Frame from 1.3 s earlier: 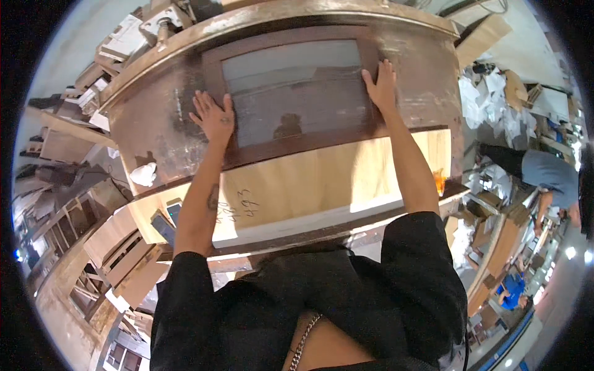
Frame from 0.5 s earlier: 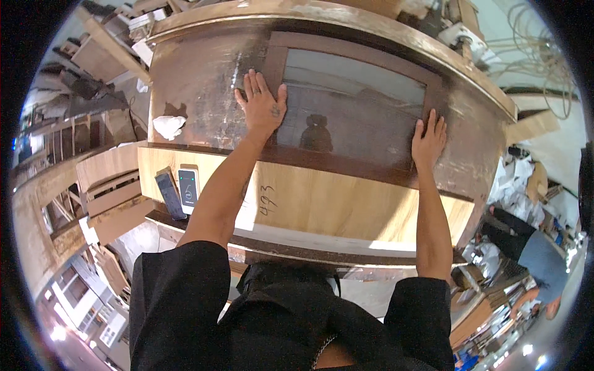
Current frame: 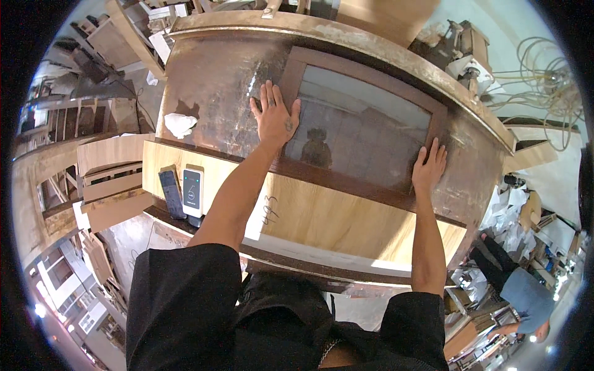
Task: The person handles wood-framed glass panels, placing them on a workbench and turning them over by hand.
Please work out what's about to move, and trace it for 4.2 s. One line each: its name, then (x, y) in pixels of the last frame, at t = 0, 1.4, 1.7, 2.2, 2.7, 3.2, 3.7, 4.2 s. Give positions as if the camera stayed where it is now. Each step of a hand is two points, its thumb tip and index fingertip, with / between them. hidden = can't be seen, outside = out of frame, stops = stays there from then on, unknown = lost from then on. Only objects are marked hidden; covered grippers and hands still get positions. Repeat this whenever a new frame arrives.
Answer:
wood-framed glass panel: (360, 128) (359, 131) (359, 131) (358, 130) (359, 127) (357, 130) (364, 130) (320, 361)
right hand: (424, 148)/(437, 138) (422, 148)/(440, 139) (422, 148)/(443, 145) (423, 146)/(443, 146) (424, 147)/(444, 145) (422, 149)/(443, 147) (468, 182)/(455, 165) (400, 368)/(409, 337)

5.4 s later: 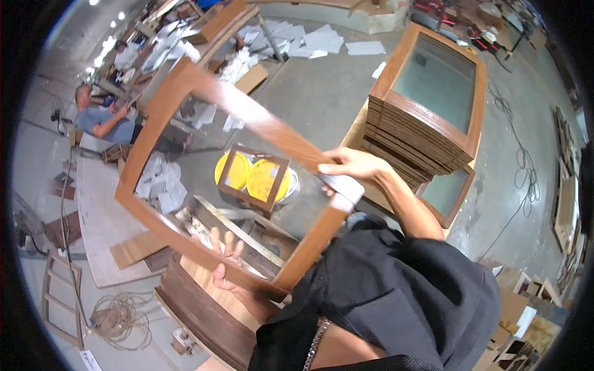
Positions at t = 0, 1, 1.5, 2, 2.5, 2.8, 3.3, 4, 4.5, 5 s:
wood-framed glass panel: (232, 185) (476, 233) (444, 189) (439, 186) (442, 185) (440, 184) (439, 185) (433, 190) (432, 193) (440, 185)
left hand: (222, 269)/(194, 240) (449, 217)/(446, 211) (423, 179)/(416, 181) (419, 185)/(408, 184) (430, 162)/(416, 160) (438, 148)/(426, 147) (432, 153)/(423, 158) (411, 188)/(396, 196) (406, 191)/(391, 199) (412, 207)/(414, 212)
right hand: (322, 167)/(315, 175) (483, 269)/(474, 275) (455, 210)/(452, 218) (448, 213)/(452, 215) (461, 186)/(462, 189) (469, 168)/(464, 169) (466, 177)/(458, 182) (447, 215)/(442, 220) (446, 217)/(442, 223) (452, 155)/(449, 157)

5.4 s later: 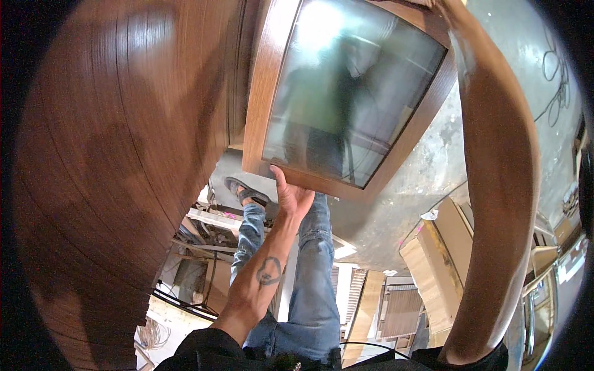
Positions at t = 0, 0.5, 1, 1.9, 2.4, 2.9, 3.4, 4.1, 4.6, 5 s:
wood-framed glass panel: hidden hidden hidden hidden (108, 194) (108, 194) (108, 194) (108, 191) (94, 221) (77, 227)
right hand: outside outside/(379, 3) outside (395, 102)/(424, 80) (297, 258)/(305, 251) (218, 272)/(228, 264) (147, 206)/(150, 198) (128, 177)/(135, 170) (101, 209)/(104, 198) (69, 222)/(70, 221)

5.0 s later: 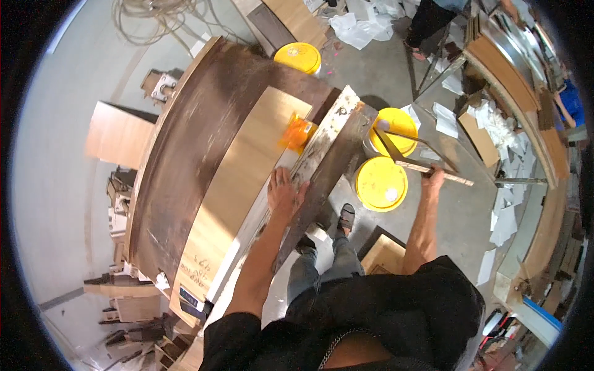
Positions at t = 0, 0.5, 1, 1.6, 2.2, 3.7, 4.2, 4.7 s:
wood-framed glass panel: (418, 155) (437, 239) (217, 212) (179, 185) (181, 186) stops
left hand: (306, 184)/(283, 169) (272, 208)/(274, 195) (180, 238)/(194, 239) (160, 214)/(156, 222) stops
right hand: (432, 168)/(431, 165) (477, 343)/(485, 294) (259, 170)/(270, 163) (196, 138)/(202, 116) (198, 139)/(197, 121) (200, 138)/(196, 124) (200, 139)/(202, 117) (198, 141)/(204, 118)

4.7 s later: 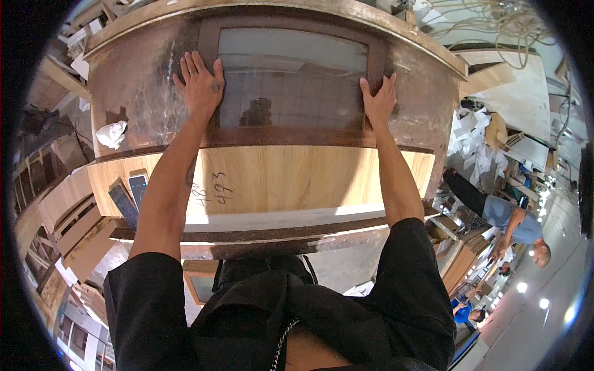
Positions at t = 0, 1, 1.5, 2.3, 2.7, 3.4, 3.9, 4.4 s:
wood-framed glass panel: (292, 79) (254, 195) outside outside (161, 363) (174, 325) (200, 303) (211, 289)
left hand: (217, 62)/(191, 52) (74, 178)/(95, 184) outside outside outside/(184, 369) (196, 334)/(195, 328) (221, 298)/(223, 293) (230, 280)/(236, 276)
right hand: (361, 81)/(386, 75) (447, 143)/(435, 125) (392, 209)/(370, 193) (193, 354)/(167, 337) outside/(136, 360) (140, 310)/(140, 301) (173, 294)/(171, 287) (191, 281)/(185, 277)

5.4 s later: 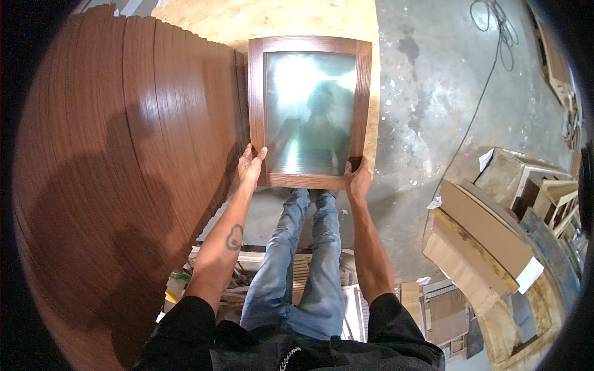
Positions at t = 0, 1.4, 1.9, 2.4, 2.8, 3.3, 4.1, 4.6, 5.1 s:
left hand: (265, 149)/(249, 144) (264, 146)/(248, 144) (268, 164)/(251, 165) (268, 227)/(265, 221) (247, 294)/(256, 294) (232, 287)/(243, 287) (114, 264)/(118, 258) (103, 261)/(109, 254) (88, 265)/(90, 259)
right hand: (350, 164)/(362, 157) (351, 164)/(364, 156) (345, 175)/(354, 173) (351, 198)/(355, 191) (358, 230)/(359, 228) (247, 210)/(252, 210) (110, 175)/(116, 171) (66, 172)/(75, 169) (49, 199)/(55, 199)

